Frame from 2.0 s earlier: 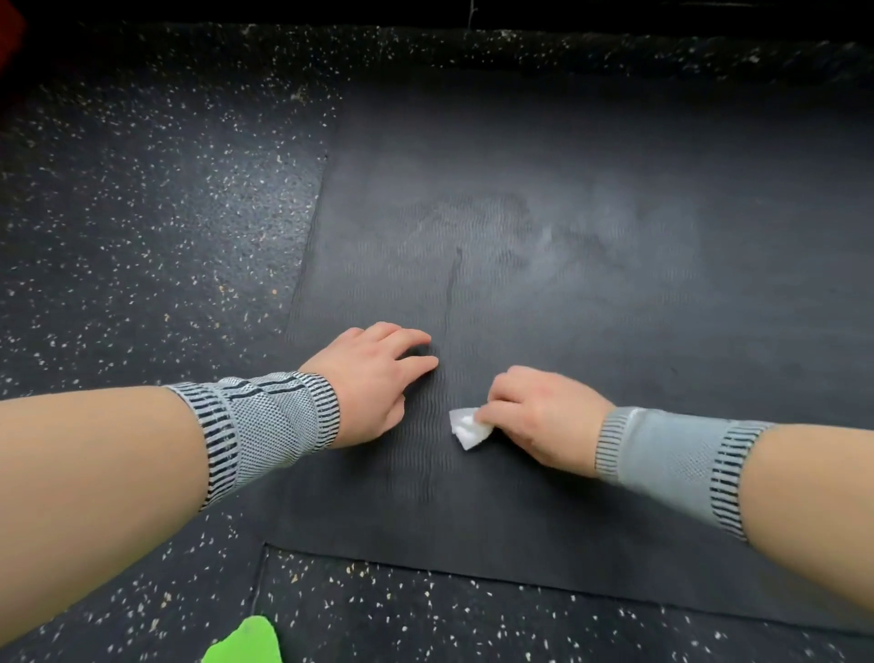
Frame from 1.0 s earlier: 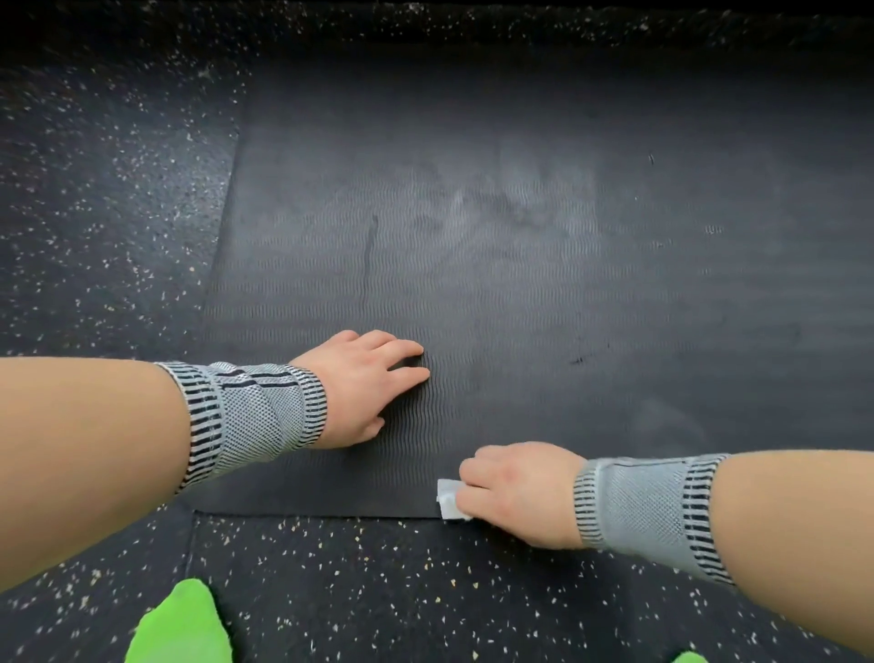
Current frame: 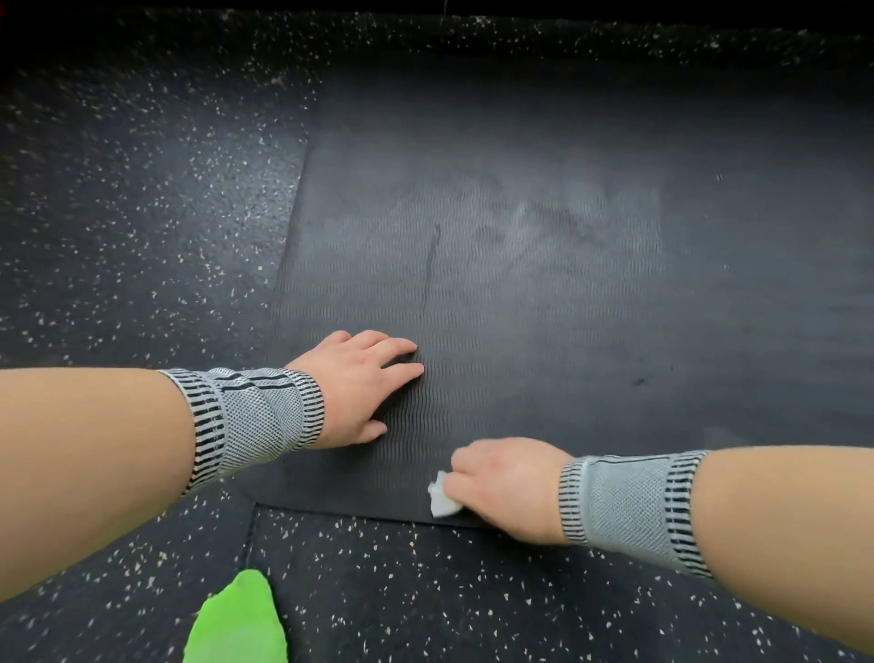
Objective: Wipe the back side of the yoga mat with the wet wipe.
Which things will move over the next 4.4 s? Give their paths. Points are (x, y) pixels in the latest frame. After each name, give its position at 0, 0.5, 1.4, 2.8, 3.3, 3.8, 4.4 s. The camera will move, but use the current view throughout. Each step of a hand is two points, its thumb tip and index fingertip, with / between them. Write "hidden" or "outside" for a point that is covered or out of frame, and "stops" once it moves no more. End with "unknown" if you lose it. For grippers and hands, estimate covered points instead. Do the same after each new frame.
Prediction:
crumpled white wet wipe: (442, 496) (407, 459) (357, 396) (272, 332) (346, 421) (667, 358) (851, 331)
left hand: (392, 424)/(425, 356) (354, 431)/(380, 343) (289, 420)/(317, 345) (226, 403)/(260, 355) (319, 385)/(358, 339) (502, 381)/(549, 339) (647, 343)/(688, 304)
right hand: (467, 494)/(451, 486) (427, 472)/(411, 460) (375, 409)/(355, 398) (289, 328)/(281, 317) (362, 415)/(346, 408) (697, 362)/(684, 354) (873, 351)/outside

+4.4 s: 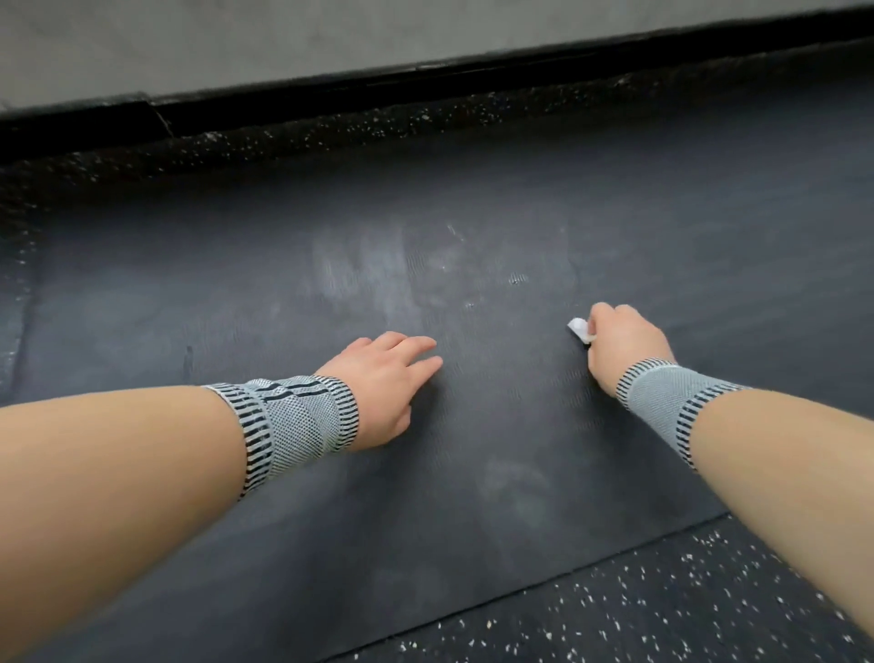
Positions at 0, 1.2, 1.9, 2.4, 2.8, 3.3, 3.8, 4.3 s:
crumpled white wet wipe: (580, 329) (463, 296) (460, 319) (455, 311) (468, 423) (575, 421) (633, 493) (675, 351)
left hand: (412, 401)/(440, 352) (452, 350)/(422, 270) (450, 351)/(415, 267) (449, 349)/(416, 271) (434, 390)/(429, 345) (498, 431)/(504, 391) (579, 448)/(591, 415) (613, 409)/(621, 370)
right hand: (598, 342)/(599, 328) (481, 295)/(468, 294) (474, 305)/(457, 310) (476, 300)/(461, 297) (494, 413)/(474, 411) (605, 434)/(586, 418) (670, 492)/(644, 481) (700, 364)/(682, 351)

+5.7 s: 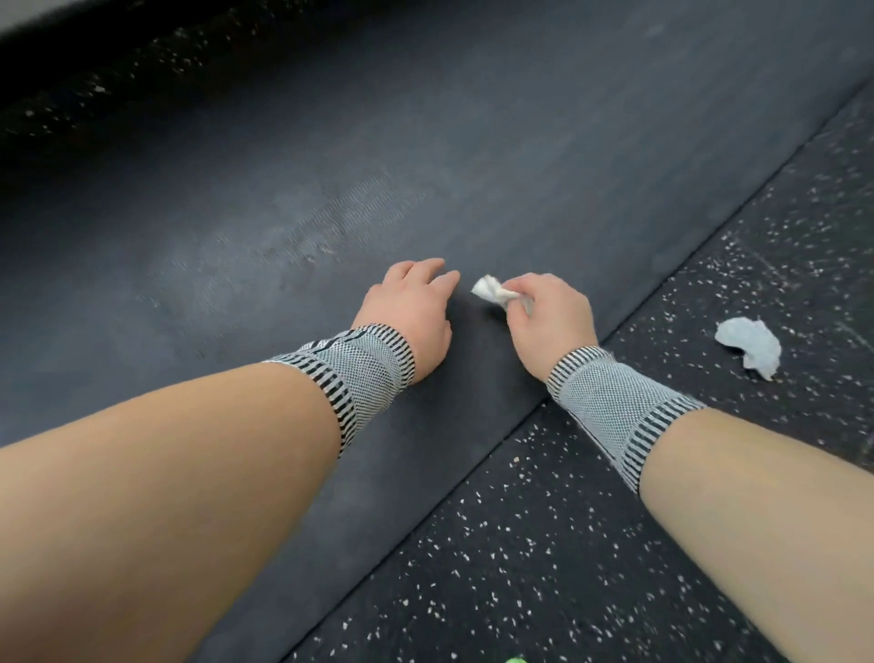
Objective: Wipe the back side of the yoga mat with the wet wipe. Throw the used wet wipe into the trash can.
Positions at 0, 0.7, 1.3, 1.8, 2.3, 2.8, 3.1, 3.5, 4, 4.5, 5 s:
crumpled white wet wipe: (494, 291) (471, 333) (446, 376) (15, 472) hidden hidden hidden hidden hidden hidden hidden
white wet wipe: (751, 343) (722, 334) (474, 371) (42, 457) hidden hidden hidden hidden hidden hidden hidden
left hand: (442, 315)/(450, 264) (600, 360)/(627, 319) (445, 372)/(448, 334) (13, 472)/(11, 461) unknown
right hand: (516, 295)/(504, 284) (739, 348)/(719, 363) (492, 366)/(484, 385) (50, 446)/(41, 452) unknown

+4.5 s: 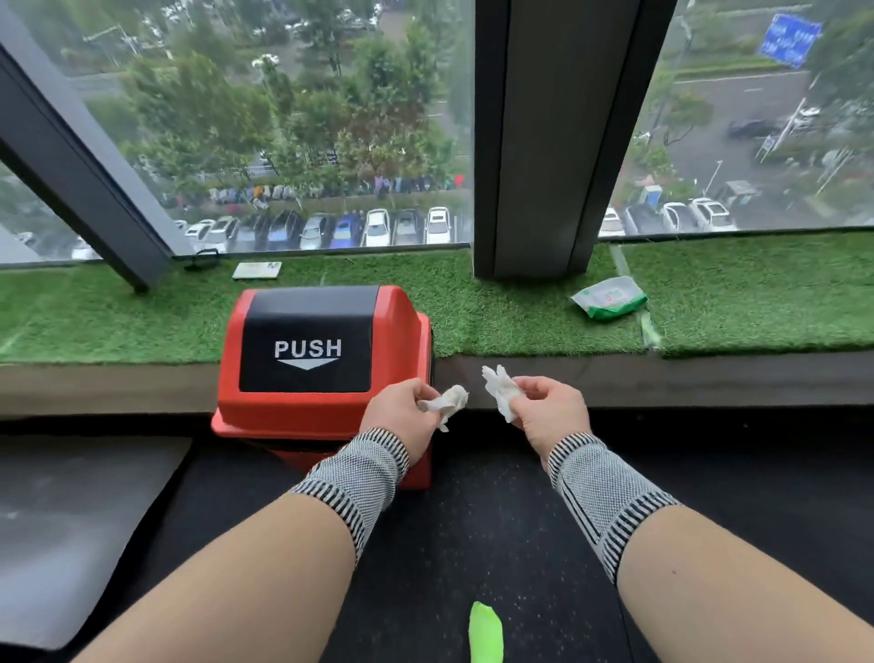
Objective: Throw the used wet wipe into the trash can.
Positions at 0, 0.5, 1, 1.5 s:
crumpled white wet wipe: (448, 403) (353, 346) (298, 353) (306, 359)
white wet wipe: (501, 390) (400, 340) (334, 351) (325, 362)
left hand: (453, 400)/(439, 411) (341, 346)/(346, 339) (292, 342)/(303, 341) (277, 377)/(302, 371)
right hand: (502, 392)/(503, 385) (404, 344)/(407, 338) (338, 353)/(344, 348) (328, 364)/(330, 358)

